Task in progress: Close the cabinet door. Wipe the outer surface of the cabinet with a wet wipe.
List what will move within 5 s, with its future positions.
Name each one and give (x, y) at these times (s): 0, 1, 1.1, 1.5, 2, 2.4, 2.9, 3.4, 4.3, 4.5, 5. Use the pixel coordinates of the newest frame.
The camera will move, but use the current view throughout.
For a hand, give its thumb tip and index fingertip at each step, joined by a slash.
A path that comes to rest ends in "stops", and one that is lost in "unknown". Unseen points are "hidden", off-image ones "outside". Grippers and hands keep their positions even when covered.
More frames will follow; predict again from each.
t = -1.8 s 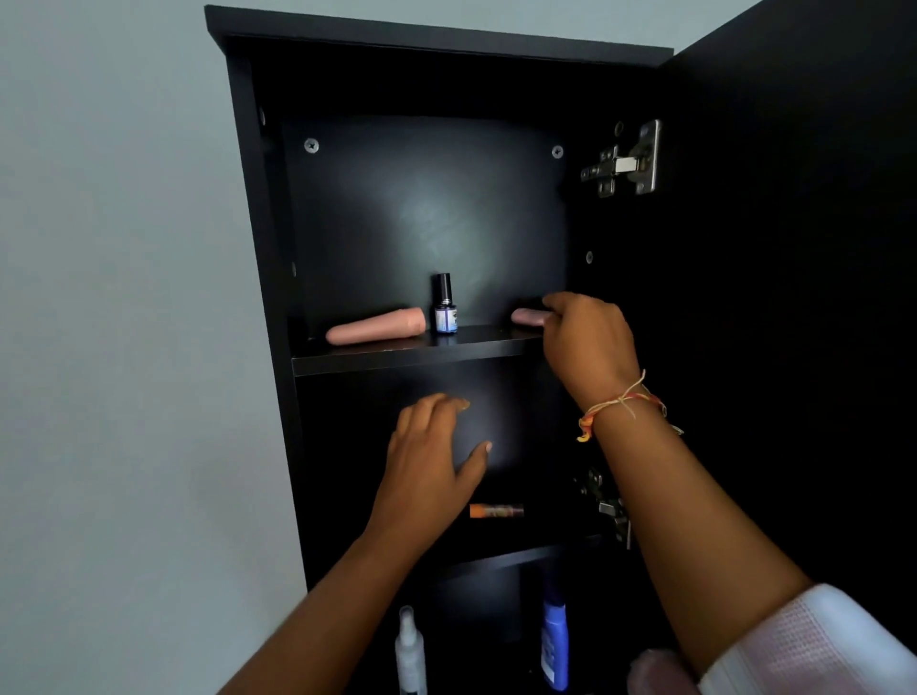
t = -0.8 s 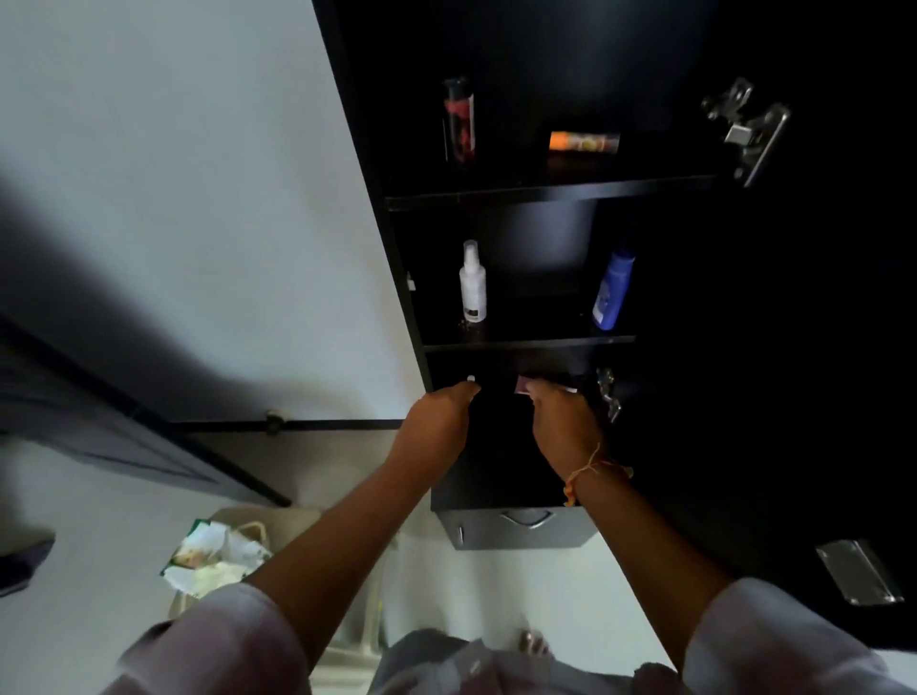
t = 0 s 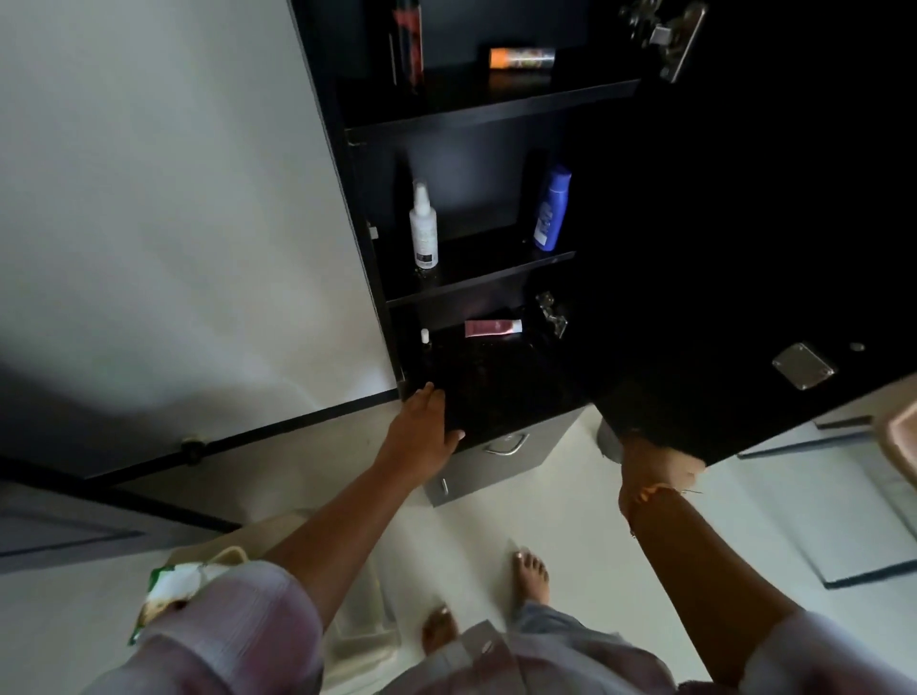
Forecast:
black mirrored cabinet door: (759, 244) (731, 241) (697, 241) (522, 186) (503, 206) (496, 212) (497, 227) (482, 292) stops
pale yellow wet wipe: (211, 616) (211, 616) (211, 616) (211, 616) (211, 616) (211, 616) (211, 616) (211, 616) (186, 614) (190, 608) (313, 532)
left hand: (463, 428)/(439, 385) (470, 443)/(459, 448) (483, 450)/(475, 443) (448, 383)/(439, 396) (399, 326)/(402, 352) (389, 324)/(386, 311) (385, 367)/(380, 351) (289, 562)/(277, 556) (217, 609)/(211, 602) (209, 612)/(201, 599) (307, 545)/(302, 526)
right hand: (633, 420)/(676, 450) (620, 468)/(626, 484) (558, 464)/(563, 473) (459, 402)/(447, 391) (424, 366)/(418, 348) (399, 346)/(400, 317) (399, 363)/(406, 333) (301, 550)/(298, 526) (274, 573)/(270, 549) (263, 575)/(260, 551) (309, 542)/(309, 516)

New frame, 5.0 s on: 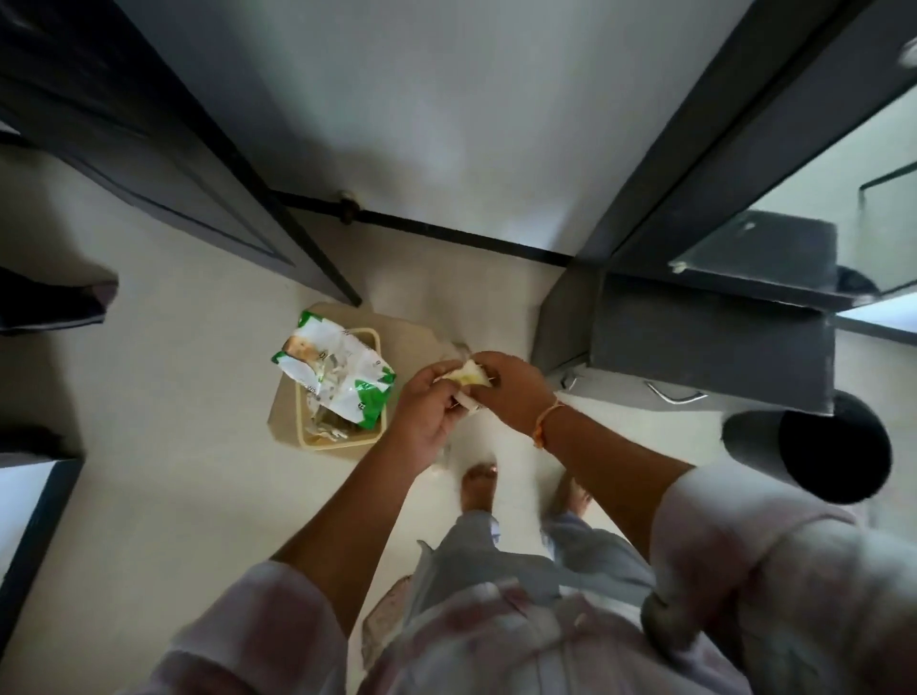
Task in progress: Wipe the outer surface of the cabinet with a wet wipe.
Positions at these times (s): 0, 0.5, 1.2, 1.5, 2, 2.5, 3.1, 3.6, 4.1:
pale yellow wet wipe: (467, 377) (698, 421) (876, 402) (859, 380) (854, 331) (766, 305) (849, 366) (834, 408) (781, 362)
left hand: (457, 387)/(460, 366) (640, 400)/(641, 387) (689, 372)/(711, 329) (687, 372)/(711, 330) (682, 372)/(704, 329) (683, 374)/(703, 329) (685, 371)/(706, 329) (684, 369)/(707, 329) (679, 376)/(695, 322)
right hand: (463, 387)/(468, 359) (691, 415)/(693, 406) (883, 415)/(877, 395) (842, 404)/(830, 390) (841, 350)/(827, 338) (752, 323)/(748, 306) (847, 393)/(830, 367) (814, 437)/(814, 406) (791, 389)/(767, 362)

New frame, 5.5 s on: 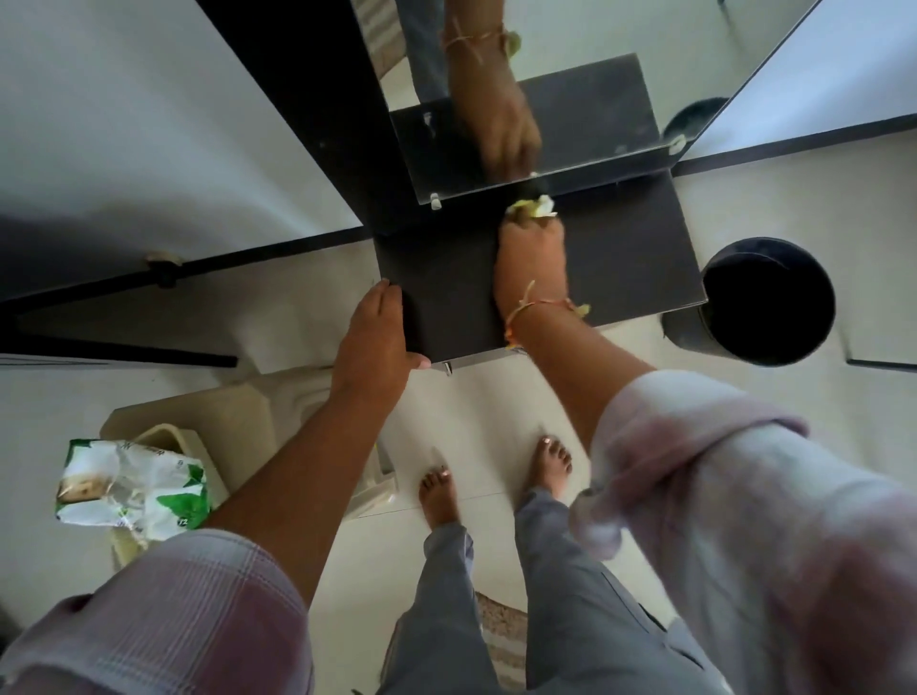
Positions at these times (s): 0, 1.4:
pale yellow wet wipe: (532, 209) (850, 316)
left hand: (430, 359)/(396, 285) (790, 306)/(783, 304)
right hand: (523, 228)/(513, 217) outside

